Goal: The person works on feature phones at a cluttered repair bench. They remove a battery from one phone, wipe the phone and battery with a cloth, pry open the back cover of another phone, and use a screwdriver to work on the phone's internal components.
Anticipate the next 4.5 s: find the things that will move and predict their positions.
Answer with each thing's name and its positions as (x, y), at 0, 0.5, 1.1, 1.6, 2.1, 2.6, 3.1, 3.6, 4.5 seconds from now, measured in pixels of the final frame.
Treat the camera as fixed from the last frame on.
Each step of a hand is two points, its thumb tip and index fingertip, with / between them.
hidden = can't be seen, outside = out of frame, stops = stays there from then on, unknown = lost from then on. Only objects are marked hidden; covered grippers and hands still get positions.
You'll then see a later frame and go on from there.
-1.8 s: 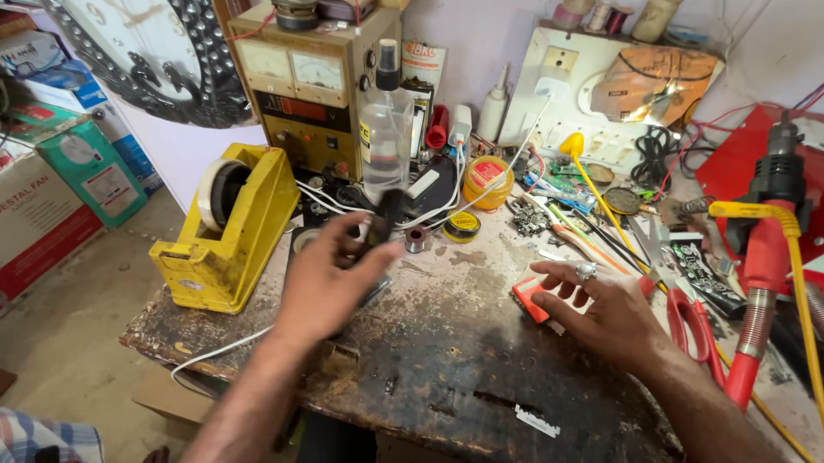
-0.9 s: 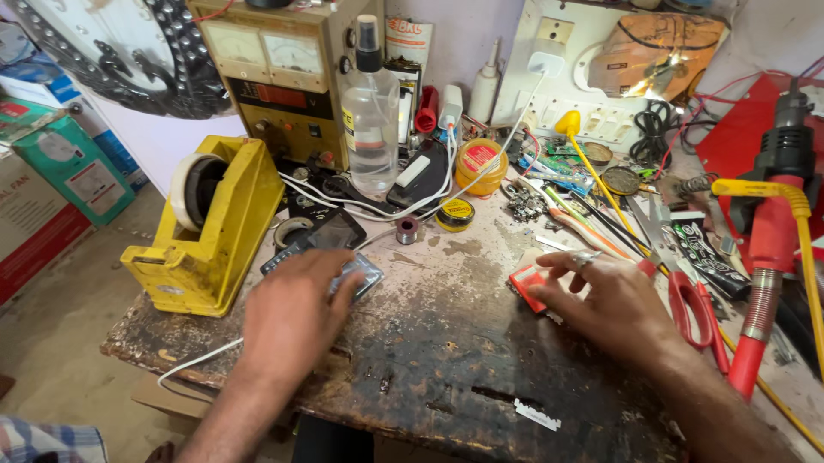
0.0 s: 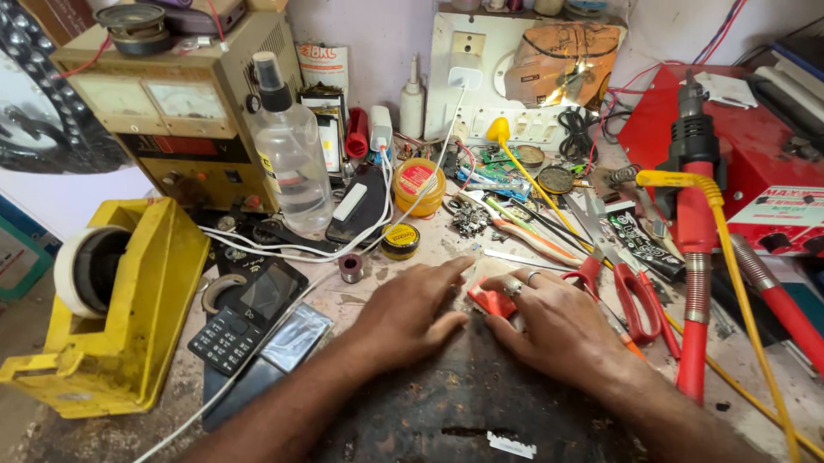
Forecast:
red phone battery: (492, 300) (473, 311) (467, 286) (486, 306) (482, 305) (482, 304) (485, 306) (485, 306) (537, 320)
beige cleaning cloth: (496, 277) (513, 311) (521, 323) (521, 323) (521, 323) (521, 323) (521, 323) (521, 323) (520, 337)
teal feature phone: hidden hidden hidden hidden outside outside outside (444, 259) (431, 248)
teal back cover: hidden hidden hidden hidden outside outside outside (444, 259) (431, 248)
left hand: (464, 319)/(471, 252) (463, 330)/(480, 267) (455, 305)/(464, 260) (480, 336)/(481, 292) (474, 322)/(472, 283) (471, 320)/(471, 280) (477, 307)/(480, 268) (450, 256)/(448, 233) (435, 240)/(444, 226)
right hand: (492, 323)/(485, 278) (487, 318)/(481, 291) (523, 280)/(528, 253) (765, 302)/(771, 293) outside outside outside (481, 318)/(478, 287) (521, 328)/(520, 303)

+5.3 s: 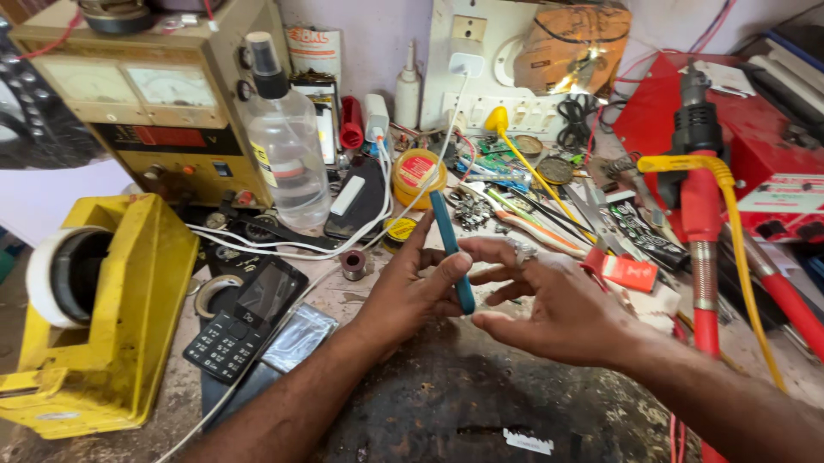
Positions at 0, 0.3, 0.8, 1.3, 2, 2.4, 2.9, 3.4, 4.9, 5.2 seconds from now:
teal feature phone: (451, 252) (441, 236) (484, 260) (491, 265) (496, 279) (477, 290) (472, 292) (468, 284) (455, 269) (457, 269)
teal back cover: (451, 252) (441, 235) (485, 259) (499, 261) (506, 278) (480, 288) (476, 290) (472, 283) (459, 268) (461, 268)
left hand: (460, 257)/(434, 209) (454, 248)/(455, 214) (438, 250)/(479, 238) (494, 325)/(493, 235) (489, 328)/(470, 231) (467, 298)/(461, 233) (469, 308)/(462, 230) (480, 325)/(458, 219) (463, 311)/(428, 203) (470, 316)/(426, 205)
right hand: (487, 319)/(468, 246) (471, 314)/(468, 235) (531, 235)/(519, 207) (528, 263)/(519, 225) (499, 331)/(501, 242) (490, 357)/(471, 267) (504, 323)/(481, 262) (498, 325)/(484, 242) (478, 330)/(486, 267) (489, 327)/(487, 269)

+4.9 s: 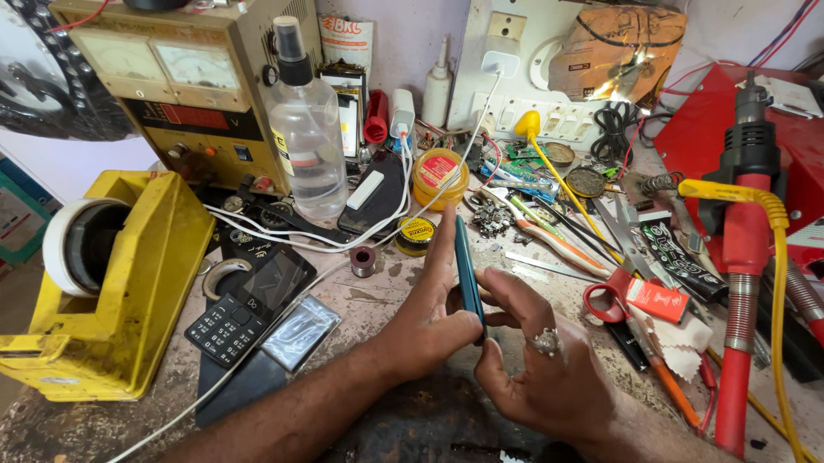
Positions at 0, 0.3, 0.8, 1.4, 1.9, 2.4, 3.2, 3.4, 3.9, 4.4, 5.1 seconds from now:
black keypad phone: (251, 306) (251, 306) (251, 306) (251, 306) (251, 306) (251, 306) (251, 306) (251, 306) (251, 306) (251, 306) (268, 312)
teal feature phone: (467, 277) (468, 277) (464, 280) (460, 276) (465, 279) (462, 271) (474, 281) (474, 286) (473, 292) (478, 281) (455, 340)
teal back cover: (470, 277) (471, 277) (469, 278) (468, 271) (554, 243) (529, 366) stops
left hand: (472, 320)/(446, 205) (478, 327)/(445, 207) (476, 323)/(446, 205) (472, 303)/(431, 202) (459, 307)/(444, 196) (453, 286)/(454, 191) (459, 298)/(477, 212) (462, 298)/(485, 218) (459, 284)/(486, 229) (498, 298)/(468, 224) (295, 297)/(260, 227)
right hand: (485, 342)/(500, 279) (497, 341)/(500, 280) (501, 349)/(484, 285) (507, 335)/(477, 299) (597, 257)/(589, 224) (529, 278)/(519, 260) (508, 293)/(509, 275) (508, 300)/(512, 283) (506, 309)/(513, 294) (476, 351)/(501, 255) (455, 390)/(447, 304)

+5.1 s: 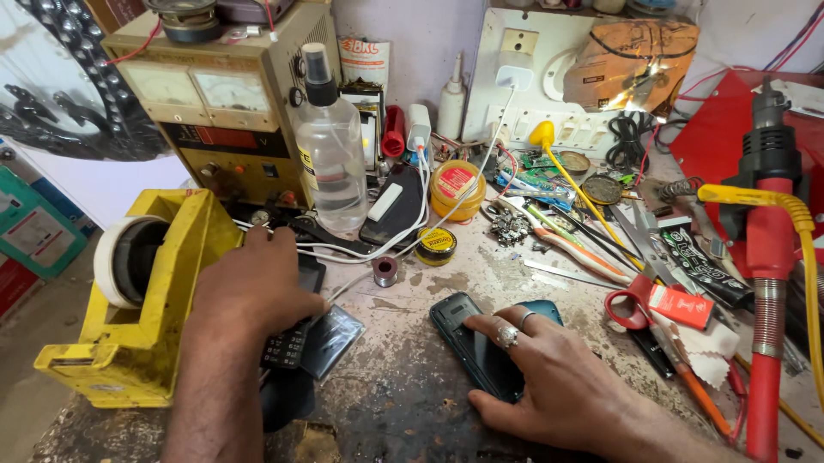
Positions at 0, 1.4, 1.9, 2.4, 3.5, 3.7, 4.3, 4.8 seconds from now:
black keypad phone: (294, 322) (489, 253) (499, 271) (497, 264) (466, 259) (480, 268) (515, 278) (515, 280)
teal feature phone: (478, 347) (505, 363) stops
black back cover: hidden (495, 252) (506, 269) (504, 263) (532, 276) (474, 238) stops
left hand: (318, 307)/(283, 240) (493, 276)/(452, 189) (517, 299)/(471, 200) (509, 281)/(458, 195) (449, 251)/(480, 208) (457, 244)/(498, 215) (493, 267)/(511, 249) (493, 266)/(513, 259)
right hand: (477, 398)/(467, 313) (529, 335)/(519, 287) (529, 342)/(530, 252) (534, 333)/(524, 256) (565, 287)/(547, 231) (551, 273)/(546, 232) (548, 269)/(530, 242) (547, 265)/(529, 251)

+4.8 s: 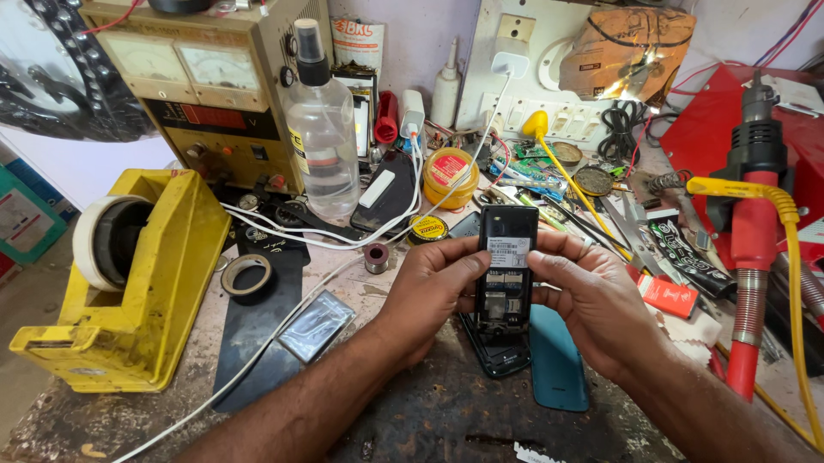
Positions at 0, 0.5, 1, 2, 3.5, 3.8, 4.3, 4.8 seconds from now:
right hand: (537, 255)/(519, 241) (534, 255)/(519, 243) (533, 255)/(516, 244) (531, 271)/(533, 249) (536, 259)/(521, 258) stops

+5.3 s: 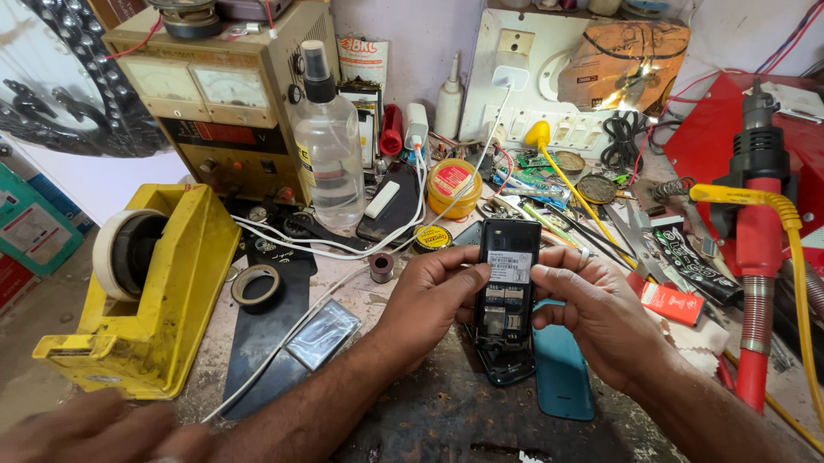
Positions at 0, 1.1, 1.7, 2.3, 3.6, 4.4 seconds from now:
black keypad phone: (507, 283) (487, 258) (443, 236) (439, 235) (508, 280) (506, 282)
teal feature phone: (503, 361) (503, 361) (490, 338) (498, 351) stops
left hand: (485, 269)/(504, 258) (463, 247)/(478, 236) (418, 215)/(438, 208) (413, 214)/(435, 207) (485, 273)/(501, 261) (488, 269)/(502, 259)
right hand: (542, 270)/(527, 272) (532, 279)/(516, 248) (503, 376)/(479, 294) (501, 398)/(498, 317) (550, 274)/(533, 240) (540, 268)/(519, 252)

